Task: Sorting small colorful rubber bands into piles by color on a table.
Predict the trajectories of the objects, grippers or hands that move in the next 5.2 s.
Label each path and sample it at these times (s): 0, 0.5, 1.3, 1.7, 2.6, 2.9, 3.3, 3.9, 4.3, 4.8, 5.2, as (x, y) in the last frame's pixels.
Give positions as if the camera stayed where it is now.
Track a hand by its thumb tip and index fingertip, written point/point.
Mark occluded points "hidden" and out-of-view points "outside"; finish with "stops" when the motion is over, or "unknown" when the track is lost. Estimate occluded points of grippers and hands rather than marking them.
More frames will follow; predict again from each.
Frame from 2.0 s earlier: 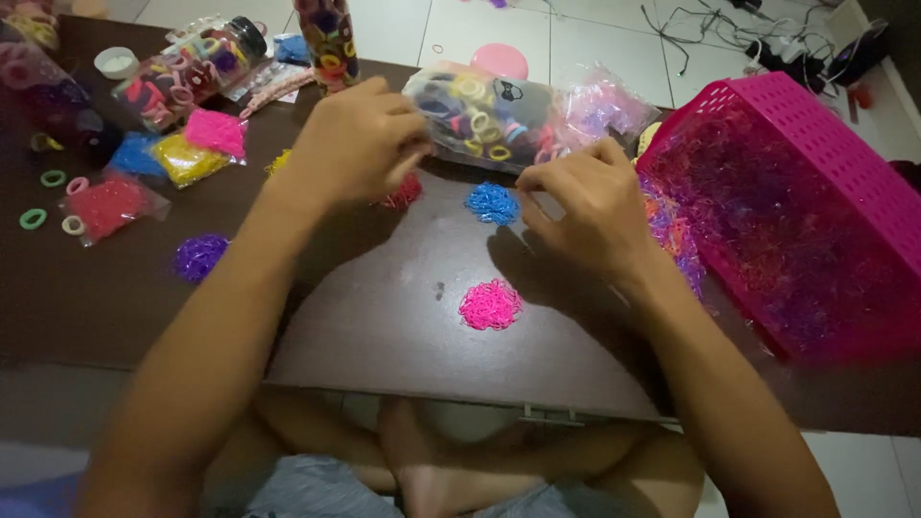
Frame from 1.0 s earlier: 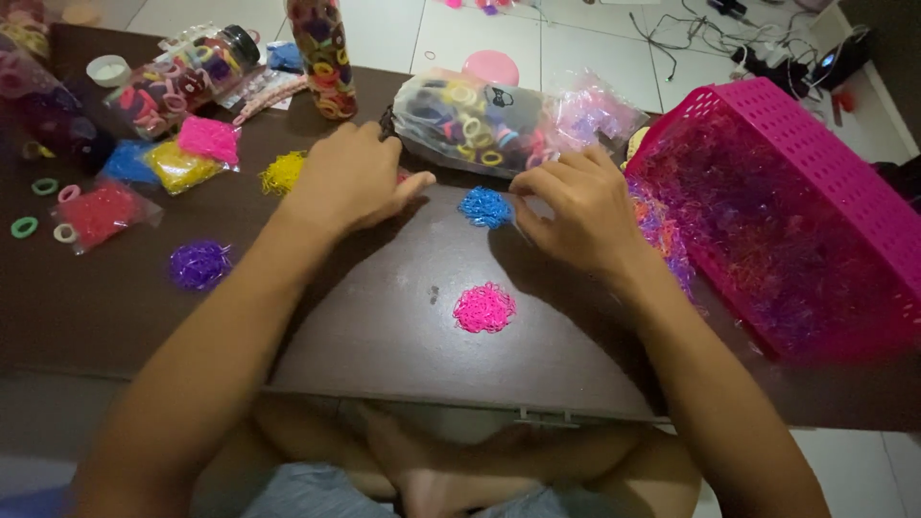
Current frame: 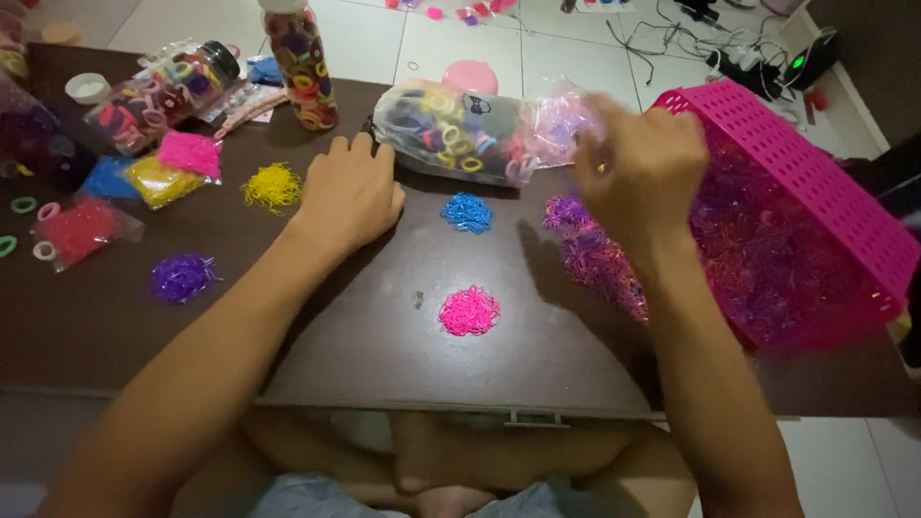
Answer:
small blue rubber band: hidden hidden hidden hidden hidden hidden hidden hidden (532, 225) (504, 226) (491, 228)
left hand: (393, 186)/(374, 174) (386, 185)/(372, 185) (342, 220)/(384, 177) (364, 231)/(389, 185) (465, 217)/(456, 175) (493, 256)/(485, 184) (493, 249)/(490, 191) (482, 248)/(488, 184) (478, 251)/(492, 179) (480, 254)/(485, 179) (477, 257)/(484, 178)
right hand: (593, 128)/(588, 103) (559, 147)/(552, 127) (541, 149)/(538, 138) (569, 148)/(562, 140) (584, 193)/(565, 195) (553, 216)/(560, 204) (568, 216)/(571, 200) (573, 239)/(573, 225) (540, 241)/(559, 228) (526, 240)/(529, 229) (525, 246)/(523, 236)

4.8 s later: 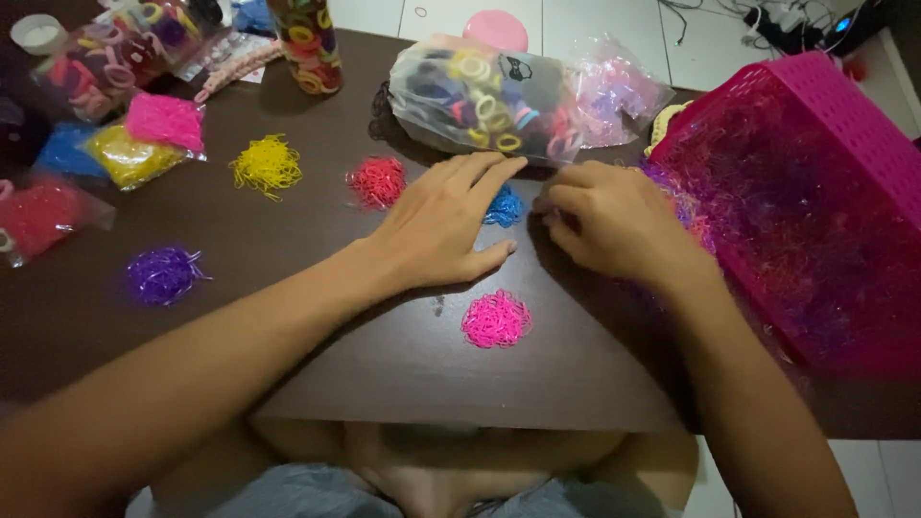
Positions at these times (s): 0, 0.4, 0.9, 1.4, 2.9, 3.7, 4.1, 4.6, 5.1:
left hand: (509, 245)/(520, 159) (505, 248)/(518, 157) (480, 239)/(516, 152) (477, 246)/(525, 152) (509, 228)/(532, 179) (512, 235)/(535, 177) (512, 234)/(533, 176) (509, 237)/(531, 180) (510, 233)/(530, 186)
right hand: (559, 229)/(564, 217) (558, 237)/(558, 226) (595, 178)/(586, 176) (610, 154)/(608, 158) (611, 204)/(598, 178) (610, 196)/(620, 185) (595, 192)/(605, 175) (602, 190)/(601, 180) (589, 225)/(592, 213)

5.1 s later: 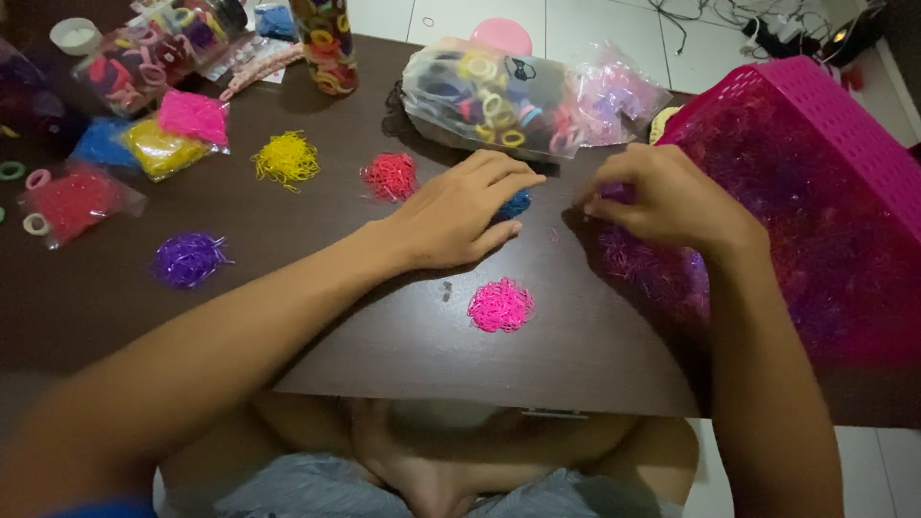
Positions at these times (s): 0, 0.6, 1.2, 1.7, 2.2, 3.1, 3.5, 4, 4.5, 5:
small pink rubber band: (584, 209) (523, 275) hidden hidden hidden hidden hidden hidden hidden hidden
left hand: (516, 225)/(535, 181) (520, 194)/(532, 178) (533, 314)/(515, 290) (551, 310)/(533, 275) (526, 200)/(523, 172) (523, 185)/(515, 182) (471, 84)/(454, 98) (144, 238)/(138, 224) (153, 247)/(150, 227) (150, 233)/(135, 209)
right hand: (592, 220)/(595, 208) (541, 273)/(542, 271) (615, 184)/(609, 172) (585, 191)/(599, 180) (564, 185)/(573, 176) (599, 176)/(596, 163) (599, 174)/(601, 158) (591, 183)/(591, 155) (601, 175)/(590, 155) (595, 170)/(587, 155)

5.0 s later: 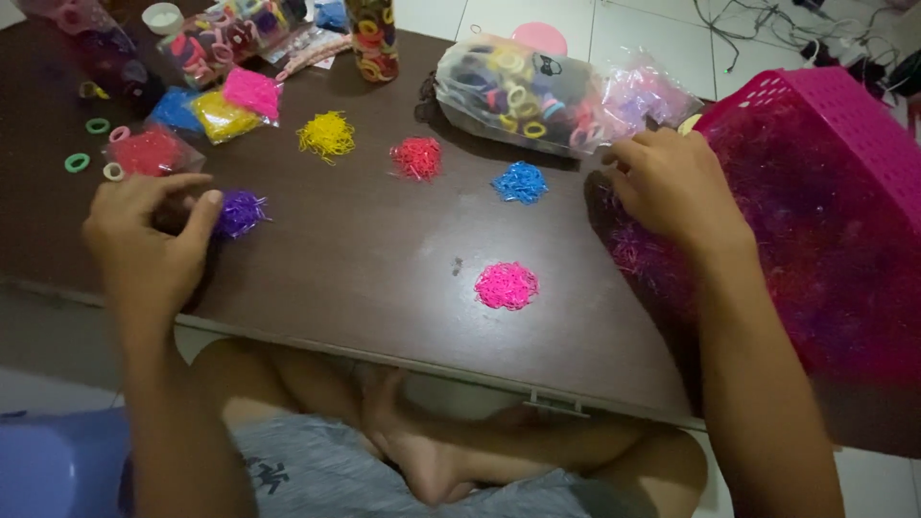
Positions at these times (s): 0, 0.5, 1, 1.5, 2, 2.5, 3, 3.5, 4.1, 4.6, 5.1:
small yellow rubber band: hidden hidden hidden (611, 170) (549, 180) (389, 62) (322, 119) hidden hidden hidden hidden
left hand: (209, 202)/(199, 179) (407, 275)/(420, 250) (566, 213)/(574, 201) (548, 201)/(552, 186) (547, 186)/(543, 176) (369, 71)/(343, 61) (301, 106)/(279, 93) (354, 102)/(323, 95) (536, 187)/(528, 178) (534, 184)/(528, 172) (541, 190)/(538, 164)
right hand: (618, 173)/(610, 159) (632, 171)/(617, 161) (602, 192)/(616, 179) (617, 176)/(614, 174) (549, 185)/(547, 168) (588, 163)/(582, 144) (640, 136)/(629, 124) (641, 146)/(632, 136) (642, 173)/(631, 168) (621, 179)/(626, 173) (586, 183)/(580, 170)

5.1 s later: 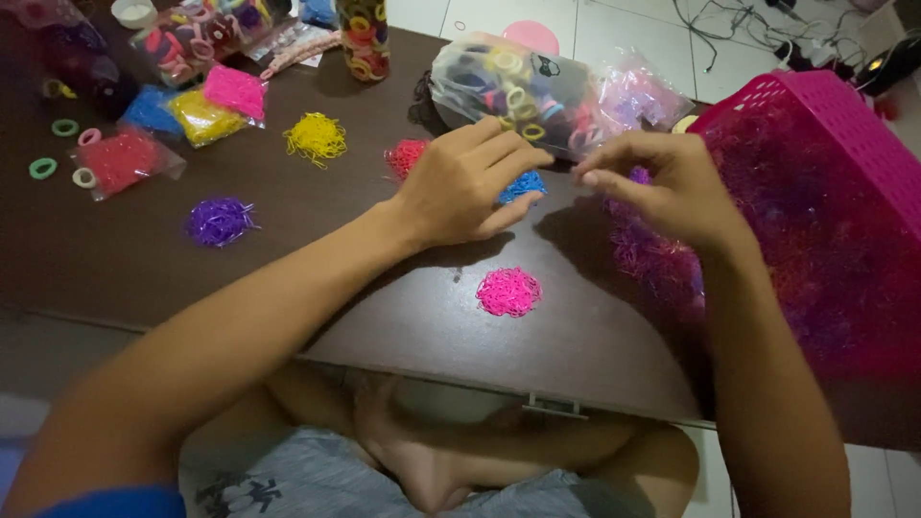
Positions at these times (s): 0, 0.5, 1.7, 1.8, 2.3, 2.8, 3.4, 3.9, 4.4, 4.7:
small red rubber band: (578, 176) (543, 173) (432, 153) hidden hidden hidden hidden hidden hidden hidden
left hand: (543, 189)/(540, 162) (526, 160)/(517, 157) (439, 179)/(433, 139) (415, 205)/(434, 143) (372, 177)/(432, 142) (413, 204)/(443, 139) (475, 160)/(460, 129) (521, 231)/(532, 151) stops
right hand: (586, 181)/(581, 168) (563, 190)/(561, 175) (611, 168)/(609, 161) (613, 166)/(611, 160) (618, 170)/(615, 158) (620, 169)/(616, 159) (622, 184)/(619, 174) (638, 196)/(621, 186) (696, 186)/(654, 171) (680, 175)/(662, 165)

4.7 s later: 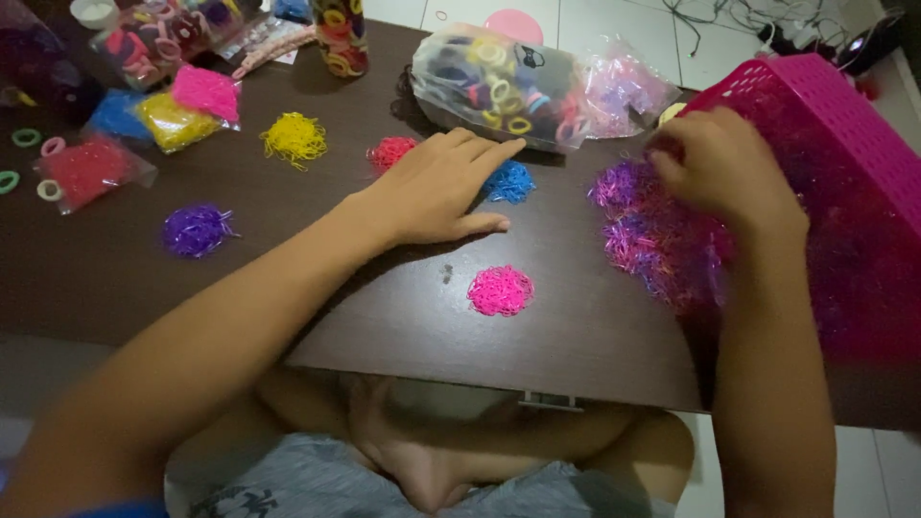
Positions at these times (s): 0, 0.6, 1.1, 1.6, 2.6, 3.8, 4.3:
left hand: (505, 224)/(517, 139) (504, 225)/(516, 138) (505, 224)/(517, 139) (504, 225)/(518, 140) (490, 212)/(511, 146) (462, 162)/(475, 153) (488, 175)/(506, 160)
right hand: (665, 162)/(646, 152) (617, 160)/(626, 156) (611, 180)/(617, 164) (621, 173)/(616, 163) (566, 207)/(569, 201) (584, 191)/(586, 188) (596, 181)/(595, 176)

